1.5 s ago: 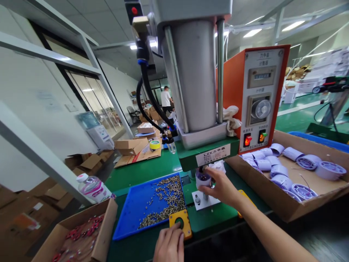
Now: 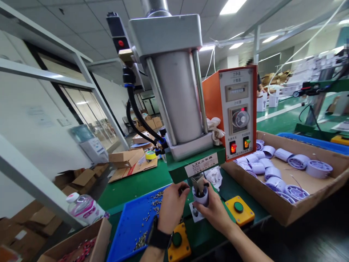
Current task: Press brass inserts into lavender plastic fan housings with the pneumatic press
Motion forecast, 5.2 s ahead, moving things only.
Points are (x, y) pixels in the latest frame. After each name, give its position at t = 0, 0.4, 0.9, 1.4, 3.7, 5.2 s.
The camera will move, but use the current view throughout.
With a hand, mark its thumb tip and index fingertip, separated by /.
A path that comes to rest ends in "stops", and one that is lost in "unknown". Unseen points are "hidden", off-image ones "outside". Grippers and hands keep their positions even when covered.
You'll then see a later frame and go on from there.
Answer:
lavender plastic fan housing: hidden hidden hidden hidden (265, 160) (204, 196)
left hand: (189, 189)/(191, 191) (198, 191)/(199, 188) (200, 191)/(199, 189) unknown
right hand: (196, 202)/(198, 179) (196, 203)/(198, 179) (205, 206)/(203, 185) (238, 216)/(235, 208) (263, 151)/(267, 153) (241, 217)/(237, 206)

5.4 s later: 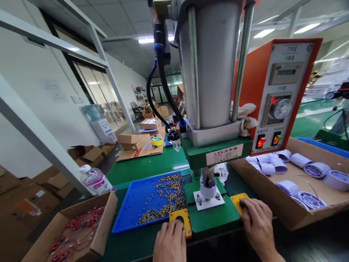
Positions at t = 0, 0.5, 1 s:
left hand: (180, 230)/(184, 230) (191, 187)/(193, 188) (208, 179)/(209, 180)
right hand: (245, 210)/(241, 202) (203, 190)/(207, 169) (204, 192)/(207, 172)

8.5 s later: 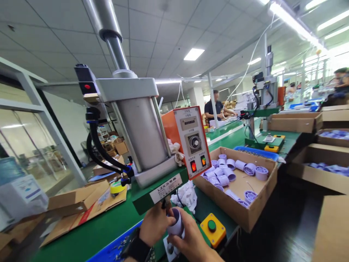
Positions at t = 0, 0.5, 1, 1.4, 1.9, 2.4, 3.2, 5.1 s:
lavender plastic fan housing: (175, 222) (172, 233) (172, 233) (172, 233) (172, 228) outside hidden hidden
lavender plastic fan housing: hidden hidden hidden hidden hidden hidden (251, 200) (180, 234)

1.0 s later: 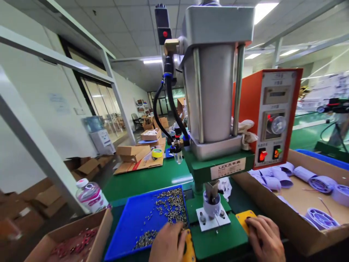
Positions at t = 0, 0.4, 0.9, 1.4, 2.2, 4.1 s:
lavender plastic fan housing: (212, 204) (212, 204) (211, 196) outside hidden hidden
lavender plastic fan housing: hidden hidden hidden hidden (312, 210) (213, 204)
left hand: (180, 222)/(183, 218) (181, 218)/(185, 217) (180, 214)/(184, 218) (185, 211)/(186, 213) (181, 210)/(186, 212) unknown
right hand: (248, 227)/(246, 221) (249, 224)/(249, 214) (211, 202)/(218, 177) outside (295, 190)/(296, 184) (243, 216)/(241, 203)

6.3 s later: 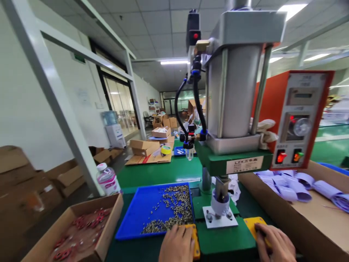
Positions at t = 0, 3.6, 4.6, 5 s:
lavender plastic fan housing: hidden (308, 184) (217, 191) (221, 188)
left hand: (188, 232)/(193, 228) (186, 210)/(190, 212) stops
right hand: (256, 233)/(256, 226) (298, 180)/(295, 177) (216, 200)/(218, 178) (219, 198)/(222, 175)

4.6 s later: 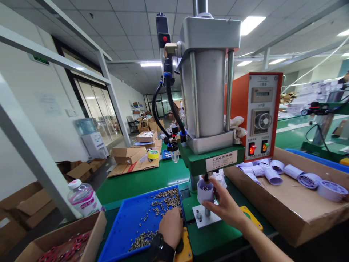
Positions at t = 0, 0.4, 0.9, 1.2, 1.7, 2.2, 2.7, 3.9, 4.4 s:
lavender plastic fan housing: (206, 191) (209, 188) (207, 197) (207, 197) (213, 205) (205, 198) (205, 195) (203, 191) (203, 191)
right hand: (205, 201)/(205, 179) (207, 199)/(208, 175) (208, 210)/(207, 184) (212, 209)/(210, 188) (252, 228)/(248, 220) (203, 202)/(206, 179) (203, 203)/(204, 178) (240, 213)/(233, 209) unknown

